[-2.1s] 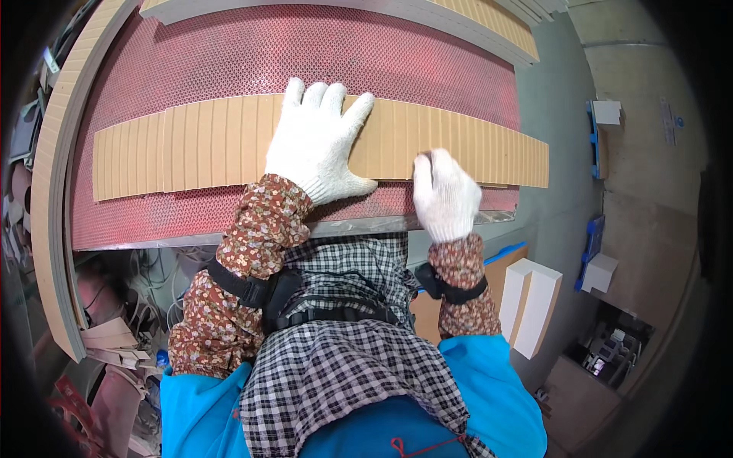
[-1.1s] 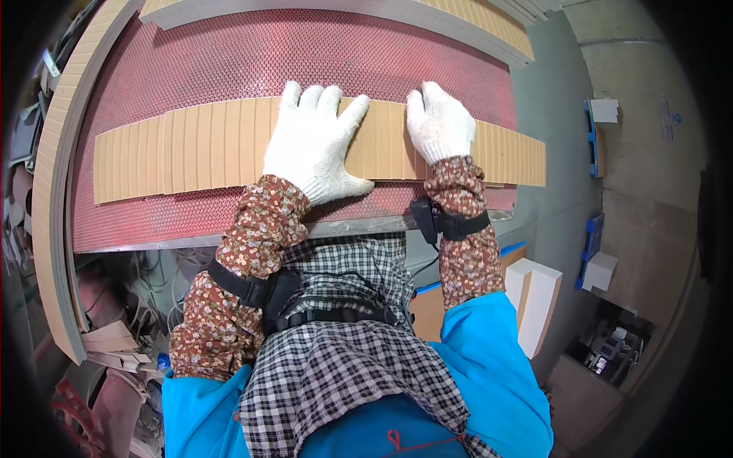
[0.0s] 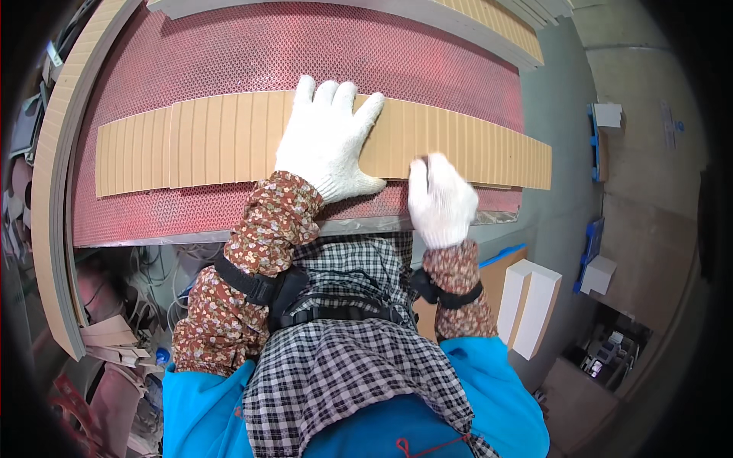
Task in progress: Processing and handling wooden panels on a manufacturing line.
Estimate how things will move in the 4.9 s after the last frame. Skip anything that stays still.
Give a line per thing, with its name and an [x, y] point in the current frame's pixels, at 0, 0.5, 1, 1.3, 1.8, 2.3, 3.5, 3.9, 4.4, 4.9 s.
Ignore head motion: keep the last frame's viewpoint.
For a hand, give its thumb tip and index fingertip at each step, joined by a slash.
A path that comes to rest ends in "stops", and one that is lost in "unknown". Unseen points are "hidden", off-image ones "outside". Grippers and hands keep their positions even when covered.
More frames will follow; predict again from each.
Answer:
long grooved wooden panel: [376, 137] [379, 138] [379, 139] [379, 139] [375, 137] [373, 137] [381, 137] [390, 137] [399, 137] [429, 142]
small brown sandpaper piece: [423, 160] [422, 112] [423, 106] [422, 118] [419, 177] [413, 162] [412, 92] [401, 188] [404, 185] [428, 191]
left hand: [375, 170]/[375, 94] [372, 170]/[373, 94] [374, 171]/[374, 94] [373, 170]/[373, 93] [376, 169]/[375, 93] [381, 168]/[377, 95] [376, 169]/[376, 94] [375, 170]/[374, 89] [327, 168]/[333, 87] [371, 173]/[379, 103]
right hand: [417, 160]/[423, 163] [415, 117]/[423, 121] [418, 107]/[426, 111] [415, 121]/[424, 125] [411, 181]/[419, 187] [406, 162]/[412, 167] [403, 90]/[412, 96] [397, 188]/[407, 196] [400, 188]/[405, 189] [421, 192]/[424, 196]

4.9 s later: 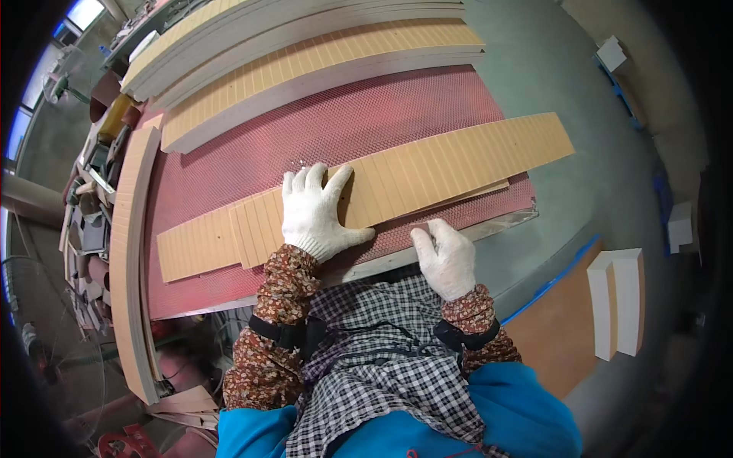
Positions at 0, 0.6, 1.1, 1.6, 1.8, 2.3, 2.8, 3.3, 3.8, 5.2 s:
long grooved wooden panel: [387, 183] [372, 189] [366, 188] [368, 189] [368, 189] [370, 189] [323, 215] [323, 215] [323, 215] hidden
small brown sandpaper piece: [425, 229] [423, 210] [407, 169] [418, 193] [415, 179] [420, 190] [407, 214] [210, 242] [197, 227] [206, 216]
black square board: hidden hidden hidden hidden hidden hidden hidden [175, 315] [204, 276] [241, 288]
left hand: [364, 232]/[343, 168] [369, 226]/[348, 167] [373, 223]/[352, 169] [375, 220]/[353, 167] [377, 222]/[355, 167] [377, 220]/[354, 166] [290, 246]/[265, 231] [198, 322]/[206, 322] [213, 284]/[225, 282] [258, 280]/[263, 283]
right hand: [416, 233]/[423, 235] [417, 213]/[429, 216] [402, 171]/[412, 175] [412, 193]/[421, 195] [409, 180]/[419, 182] [415, 192]/[424, 193] [400, 221]/[404, 216] [210, 248]/[215, 243] [195, 232]/[201, 226] [202, 221]/[210, 213]

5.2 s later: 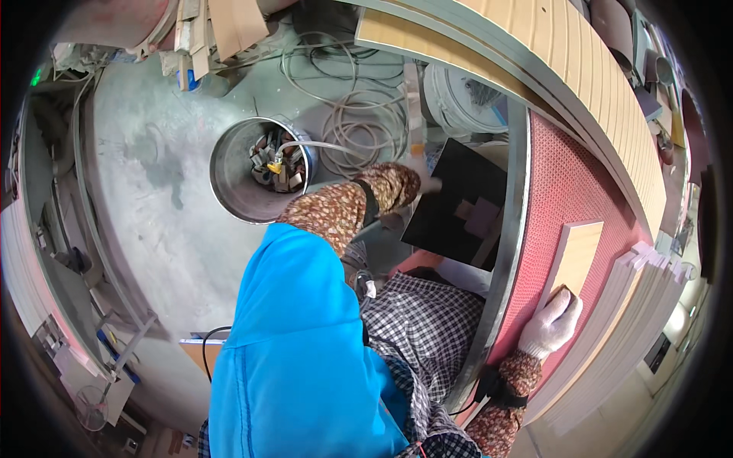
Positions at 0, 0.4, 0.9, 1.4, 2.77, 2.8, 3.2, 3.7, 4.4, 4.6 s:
left hand: [439, 182]/[426, 174] [479, 107]/[466, 85] [484, 112]/[471, 87] [460, 125]/[439, 94] [463, 103]/[460, 92] [463, 102]/[460, 92] [462, 103]/[460, 96] [464, 107]/[460, 100] [451, 119]/[442, 102] [452, 127]/[439, 101]

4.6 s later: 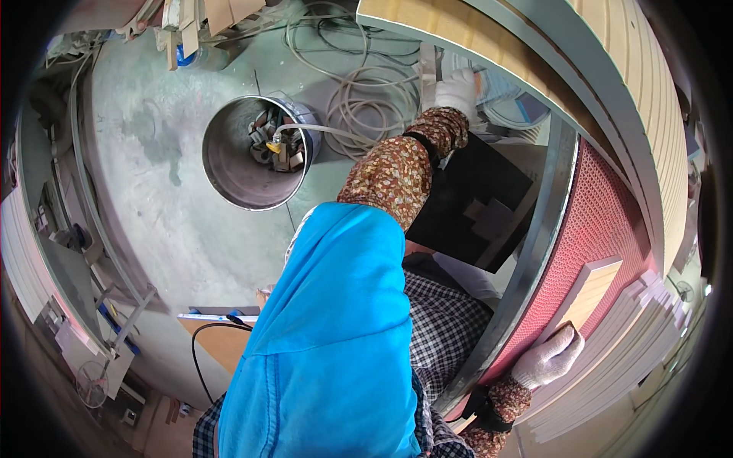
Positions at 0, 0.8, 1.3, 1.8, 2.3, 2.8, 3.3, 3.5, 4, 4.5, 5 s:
shiny orange-blue packet: [494, 86] [493, 85] [493, 85] [492, 86] [492, 85] [492, 86] [493, 87] [493, 88] [493, 87] [492, 87] [510, 93]
left hand: [472, 110]/[460, 79] [473, 114]/[458, 81] [473, 116]/[457, 81] [473, 117]/[456, 81] [475, 121]/[456, 80] [472, 119]/[455, 79] [471, 116]/[454, 80] [472, 117]/[455, 80] [472, 117]/[455, 83] [474, 118]/[455, 84] [497, 104]/[492, 90]

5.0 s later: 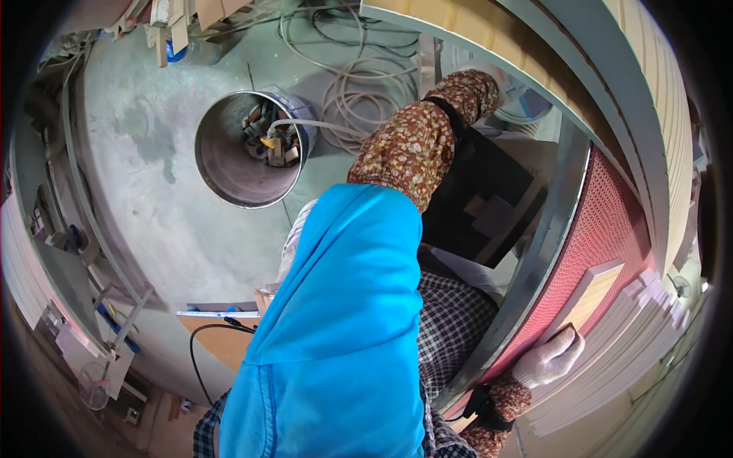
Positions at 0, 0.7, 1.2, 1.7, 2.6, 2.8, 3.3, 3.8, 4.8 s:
small brown sandpaper piece: [570, 327] [570, 329] [572, 327] [572, 319] [572, 317] [571, 318] [563, 322] [572, 308] [463, 409]
black square board: [480, 198] [480, 198] [480, 198] [473, 222] [487, 109] [502, 97] hidden hidden hidden
left hand: [498, 98]/[492, 83] [502, 77]/[494, 70] [502, 69]/[493, 61] [453, 166]/[439, 158] [450, 85]/[457, 78] [464, 71]/[466, 69] [449, 60]/[441, 54] [423, 147]/[413, 132] [471, 381]/[521, 379]
right hand: [573, 331]/[568, 328] [572, 331]/[565, 331] [573, 331]/[567, 329] [573, 324]/[566, 320] [572, 322]/[568, 316] [571, 323]/[568, 317] [564, 320]/[564, 317] [569, 313]/[564, 311] [463, 409]/[462, 407]

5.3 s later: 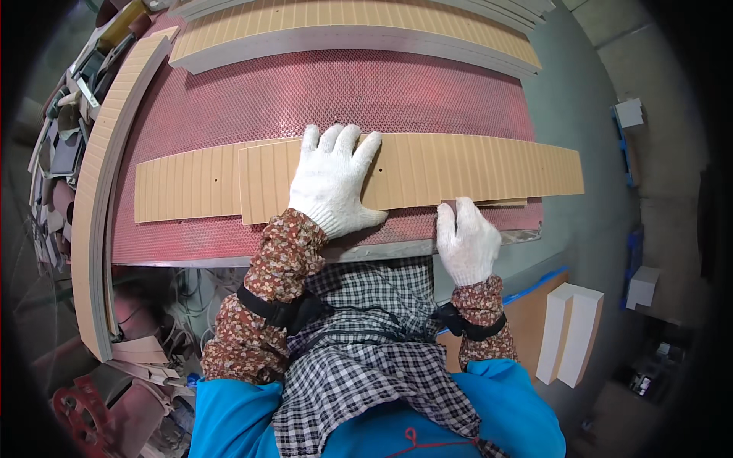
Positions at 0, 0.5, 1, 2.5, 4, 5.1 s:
small brown sandpaper piece: [449, 205] [442, 152] [447, 187] [448, 191] [447, 174] [439, 205]
right hand: [443, 206]/[453, 213] [436, 153]/[446, 157] [441, 183]/[450, 186] [443, 189]/[452, 192] [441, 174]/[450, 175] [434, 208]/[443, 212]

